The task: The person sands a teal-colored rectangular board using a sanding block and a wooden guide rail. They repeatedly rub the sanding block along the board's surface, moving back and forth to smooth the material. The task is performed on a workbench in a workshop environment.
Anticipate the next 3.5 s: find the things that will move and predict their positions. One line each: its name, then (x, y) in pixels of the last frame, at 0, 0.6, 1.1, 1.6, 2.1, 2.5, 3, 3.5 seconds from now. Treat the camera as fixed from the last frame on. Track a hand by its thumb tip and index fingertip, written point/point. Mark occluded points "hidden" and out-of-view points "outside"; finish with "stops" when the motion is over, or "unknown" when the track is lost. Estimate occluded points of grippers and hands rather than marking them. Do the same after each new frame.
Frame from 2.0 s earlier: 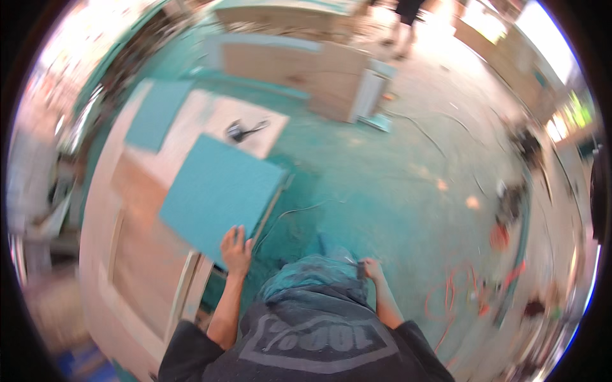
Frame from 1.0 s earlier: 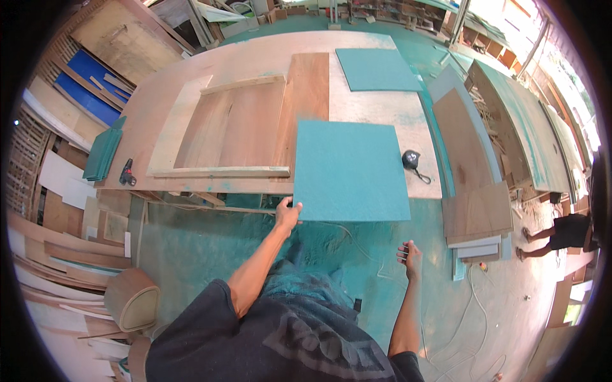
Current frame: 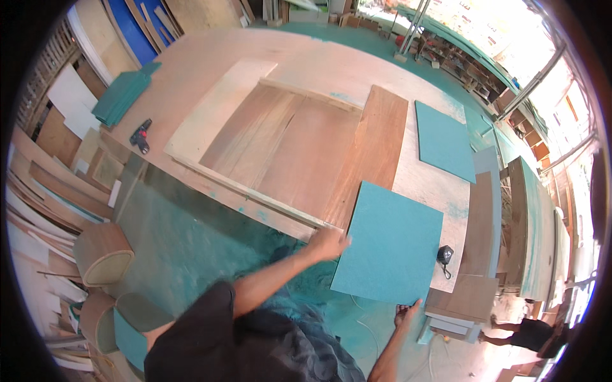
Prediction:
teal square board: (392, 244) (391, 264) (392, 253) (394, 246) (360, 224) (264, 194) (243, 182) (246, 184)
wooden sled with two guide rails: (279, 153) (290, 138) (273, 156) (250, 169) stops
left hand: (350, 241)/(338, 242) (356, 166)/(348, 146) (347, 183)/(338, 161) (280, 221)/(280, 217) (261, 255)/(271, 261) (48, 270)/(52, 310) (55, 156)/(50, 159) (198, 173)/(190, 167)
right hand: (421, 299)/(410, 296) (405, 306)/(392, 307) (406, 292)/(396, 295) (409, 286)/(402, 281) (368, 268)/(373, 258) (263, 234)/(268, 230) (225, 221)/(228, 221) (247, 241)/(252, 248)

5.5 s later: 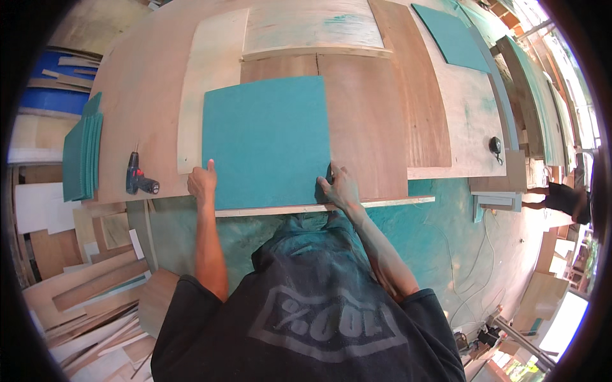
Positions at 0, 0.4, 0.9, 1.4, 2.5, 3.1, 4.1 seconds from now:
teal square board: (268, 141) (267, 142) (269, 143) (273, 147) (270, 145) (273, 153) (273, 148)
left hand: (211, 160)/(202, 173) (213, 145)/(201, 153) (248, 99)/(229, 79) (252, 103)/(231, 85) (302, 104)/(284, 74) (273, 97)/(256, 75) (278, 118)/(262, 80)
right hand: (322, 177)/(329, 162) (323, 178)/(332, 176) (319, 184)/(326, 182) (331, 216)/(326, 202) (328, 209)/(326, 197) (328, 215)/(337, 196) (330, 212)/(333, 191)

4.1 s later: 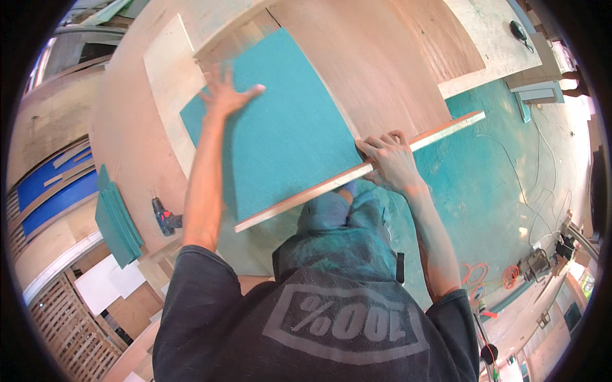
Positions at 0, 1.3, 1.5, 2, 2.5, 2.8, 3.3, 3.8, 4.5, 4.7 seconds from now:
teal square board: (271, 126) (251, 121) (252, 123) (255, 127) (258, 128) (261, 126) (262, 123) (246, 112) (262, 114) (262, 125)
left hand: (262, 91)/(225, 64) (269, 111)/(249, 70) (270, 112)/(250, 71) (274, 122)/(252, 75) (279, 125)/(256, 77) (286, 128)/(260, 77) (290, 127)/(261, 76) (262, 111)/(244, 67) (289, 102)/(264, 56) (289, 111)/(258, 63)
right hand: (367, 168)/(360, 142) (287, 153)/(279, 144) (289, 152)/(282, 144) (331, 113)/(323, 109) (321, 117)/(312, 114) (315, 127)/(307, 126) (305, 139)/(297, 138) (295, 146)/(292, 131) (236, 177)/(230, 170) (231, 181)/(224, 177)

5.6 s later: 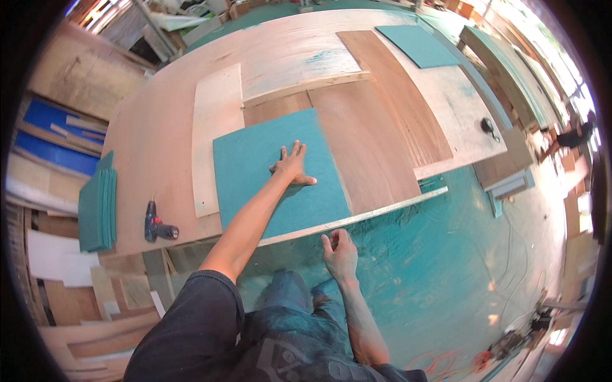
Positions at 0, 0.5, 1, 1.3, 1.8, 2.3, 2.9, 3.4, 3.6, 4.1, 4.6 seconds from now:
teal square board: (279, 174) (276, 178) (267, 148) (263, 125) (256, 91) (253, 76) (268, 143) (275, 183) (278, 183) (278, 186) (282, 187)
wooden sled with two guide rails: (331, 148) (328, 146) (320, 120) (313, 99) (301, 70) (295, 58) (318, 116) (330, 153) stops
right hand: (324, 240)/(331, 233) (295, 245)/(302, 227) (285, 208)/(288, 195) (274, 176)/(283, 166) (263, 128)/(271, 121) (259, 106)/(265, 101) (284, 205)/(290, 193) (296, 251)/(302, 238) (326, 220)/(334, 211) (344, 199)/(342, 188) (347, 199)/(346, 193)

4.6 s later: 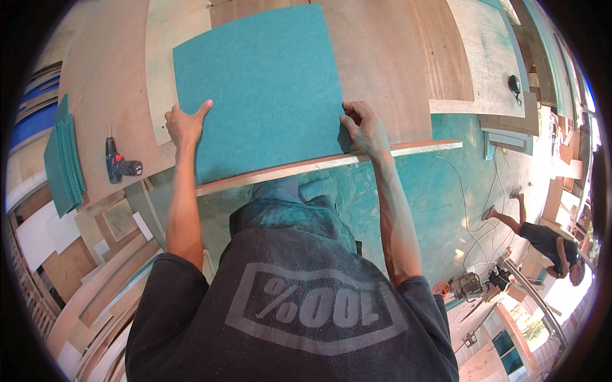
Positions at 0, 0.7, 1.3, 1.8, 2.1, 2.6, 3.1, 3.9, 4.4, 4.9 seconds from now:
teal square board: (261, 93) (263, 91) (260, 94) (255, 65) (252, 37) (245, 2) outside outside (250, 29) (261, 72)
wooden sled with two guide rails: (338, 65) (338, 65) (338, 65) (328, 32) (323, 5) outside outside outside outside (332, 41)
left hand: (212, 104)/(176, 109) (277, 44)/(245, 16) (290, 45)/(259, 14) (284, 18)/outside outside outside outside outside outside (298, 35)/(272, 12)
right hand: (344, 115)/(344, 106) (333, 142)/(338, 130) (292, 175)/(298, 153) (284, 141)/(289, 114) (274, 110)/(282, 84) (265, 58)/(272, 37) (259, 12)/(265, 4) outside (284, 100)/(286, 80) (286, 157)/(296, 130)

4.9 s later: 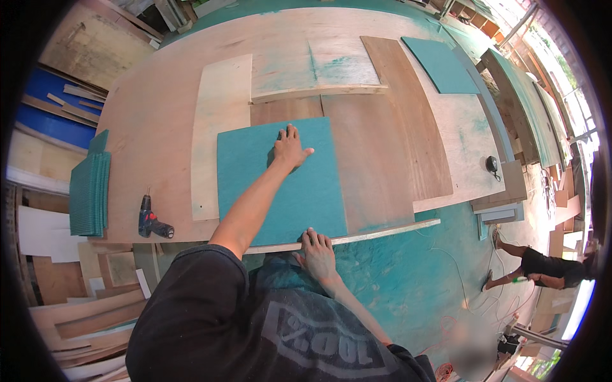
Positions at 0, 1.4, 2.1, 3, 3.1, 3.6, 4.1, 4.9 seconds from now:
teal square board: (281, 181) (280, 192) stops
wooden sled with two guide rails: (338, 160) (341, 173) stops
left hand: (311, 151)/(292, 127) (238, 191)/(212, 194) (238, 192)/(214, 191) (230, 195)/(215, 195) (230, 195)/(216, 195) (232, 194)/(218, 192) (233, 199)/(216, 194) (314, 203)/(315, 151)
right hand: (295, 253)/(306, 233) (344, 224)/(342, 216) (349, 224)/(346, 212) (346, 224)/(344, 216) (346, 224)/(344, 216) (348, 224)/(345, 214) (348, 224)/(346, 218) (358, 257)/(349, 230)

